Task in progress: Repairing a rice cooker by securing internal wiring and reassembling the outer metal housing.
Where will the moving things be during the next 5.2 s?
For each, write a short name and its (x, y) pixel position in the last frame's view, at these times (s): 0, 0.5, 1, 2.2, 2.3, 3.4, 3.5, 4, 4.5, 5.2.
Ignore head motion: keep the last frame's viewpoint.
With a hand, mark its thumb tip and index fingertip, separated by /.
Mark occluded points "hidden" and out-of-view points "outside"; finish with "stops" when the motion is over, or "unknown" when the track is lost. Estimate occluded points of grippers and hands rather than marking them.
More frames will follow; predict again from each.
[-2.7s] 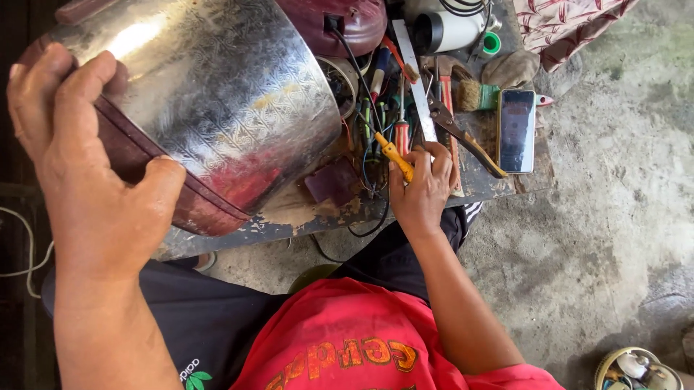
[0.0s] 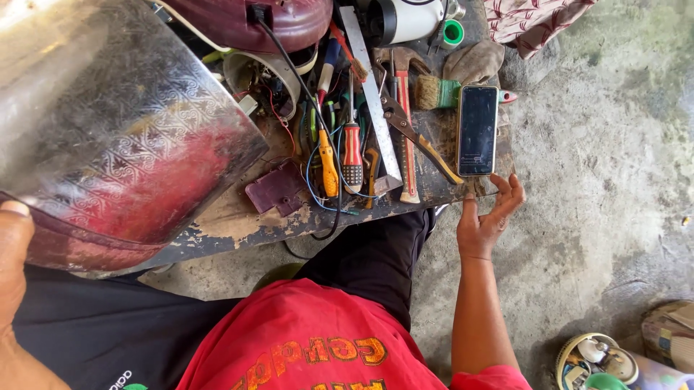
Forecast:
rice cooker body with patterned metal housing: hidden (98, 153) (99, 157) (132, 147) (129, 147) hidden hidden (127, 149) (109, 151) (88, 161)
right hand: (475, 198)/(511, 179) (469, 195)/(500, 178) (470, 194)/(505, 176) (474, 188)/(507, 149) (474, 186)/(505, 146) (469, 174)/(511, 140) (473, 174)/(514, 140) (472, 170)/(516, 138) (452, 204)/(493, 182) (350, 204)/(347, 196)

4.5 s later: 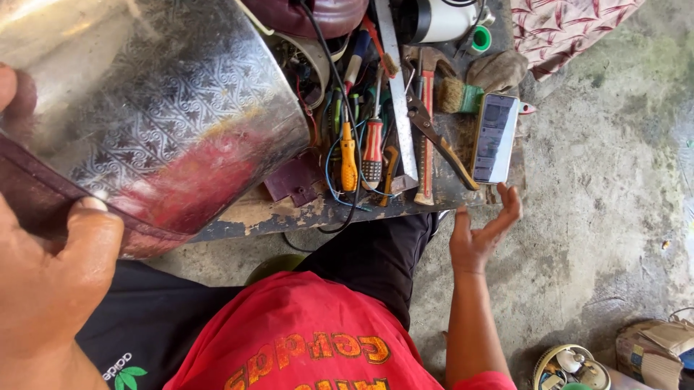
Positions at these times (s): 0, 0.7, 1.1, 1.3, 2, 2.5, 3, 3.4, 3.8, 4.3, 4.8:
rice cooker body with patterned metal housing: (146, 114) (125, 121) (102, 117) (102, 119) (109, 96) (112, 78) (124, 82) (112, 76) (109, 76) (96, 72) (97, 77)
yellow-handled screwdriver: (348, 159) (348, 159) (349, 145) (352, 143) (345, 151) (348, 162) stops
left hand: (70, 201)/(8, 83) (40, 170)/outside (40, 174)/outside (36, 172)/outside (46, 164)/outside (29, 148)/outside (39, 156)/outside (38, 155)/outside (36, 154)/outside (33, 155)/outside (52, 170)/outside
right hand: (466, 206)/(512, 188) (368, 197)/(367, 188) (353, 165)/(358, 155) (348, 160)/(361, 153) (350, 169)/(356, 154) (346, 192)/(349, 162) (417, 189)/(416, 181) (449, 153)/(449, 134) (445, 143)/(445, 130) (427, 73)/(430, 66) (425, 63)/(436, 70)

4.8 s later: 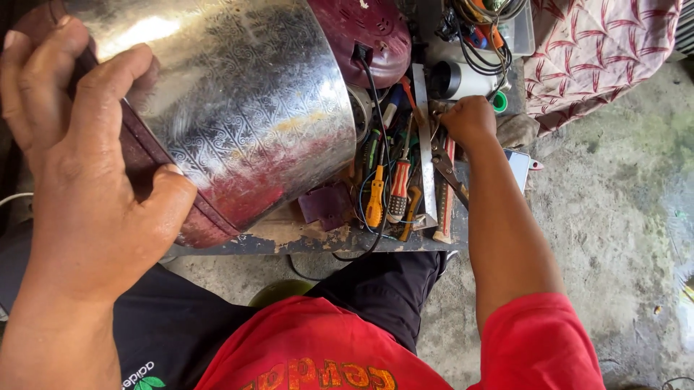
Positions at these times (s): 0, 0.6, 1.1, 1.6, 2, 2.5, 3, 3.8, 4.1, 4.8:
rice cooker body with patterned metal housing: (217, 108) (229, 114) (231, 115) (227, 122) (227, 124) (238, 126) (228, 129) (232, 128) (231, 124) (225, 125)
long metal strip with bent end: (425, 143) (425, 143) (430, 133) (424, 138) (439, 127) (433, 107) (425, 105) stops
left hand: (163, 177)/(148, 69) (167, 164)/(151, 65) (160, 172)/(144, 56) (156, 169)/(148, 59) (164, 167)/(146, 64) (154, 162)/(153, 62) (144, 165)/(148, 96) (152, 164)/(152, 65) (152, 155)/(143, 60) (148, 155)/(140, 60)
right hand: (445, 118)/(455, 126) (468, 106)/(473, 114) (414, 209)/(430, 212) (415, 227)/(420, 216) (455, 192)/(464, 175) (444, 162)/(453, 145) (384, 214)/(404, 190) (386, 219)/(390, 192) (396, 208)/(395, 189) (429, 188)/(429, 175)

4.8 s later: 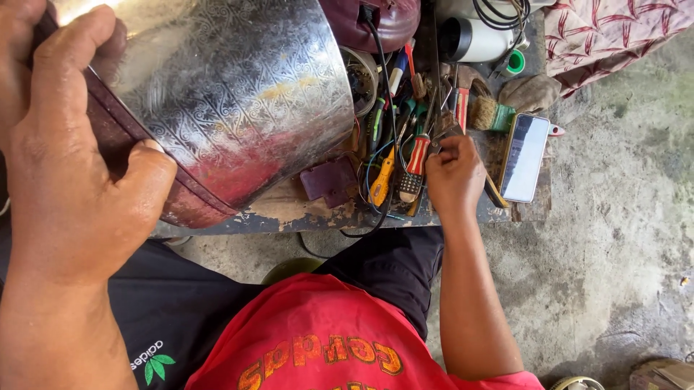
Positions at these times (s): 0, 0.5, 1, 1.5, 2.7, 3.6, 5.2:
rice cooker body with patterned metal housing: (211, 97) (219, 98) (228, 93) (226, 95) (113, 123) (54, 93) hidden
yellow-handled screwdriver: (382, 179) (386, 173) (408, 175) (445, 157) (444, 159) (444, 159) hidden
left hand: (133, 134)/(108, 26) (135, 135)/(114, 23) (150, 158)/(128, 42) (133, 139)/(118, 23) (10, 299)/outside outside (278, 243)/(212, 127)
right hand: (440, 161)/(440, 147) (376, 200)/(380, 179) (403, 202)/(408, 184) (432, 193)/(436, 173) (318, 189)/(317, 148) (292, 68)/(283, 59) unknown

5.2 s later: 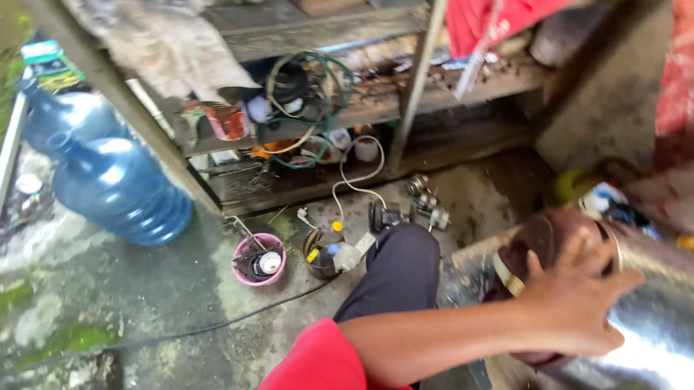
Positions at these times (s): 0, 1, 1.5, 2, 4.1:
left hand: (610, 340)/(644, 277) (519, 120)/(511, 80) unknown

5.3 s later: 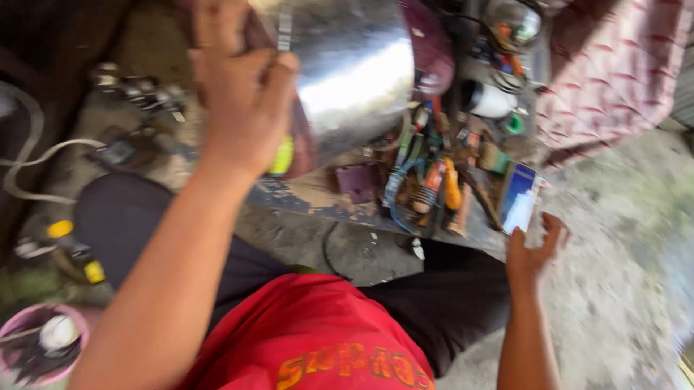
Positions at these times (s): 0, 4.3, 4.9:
rice cooker body with patterned metal housing: (320, 76) (315, 61) (292, 48)
lime green screwdriver: (282, 156) hidden (350, 153)
left hand: (292, 58)/(296, 83) (313, 91)/(302, 13) (280, 103)/(277, 14)
right hand: (522, 232)/(541, 215) (386, 81)/(383, 76) (347, 159)/(347, 134)

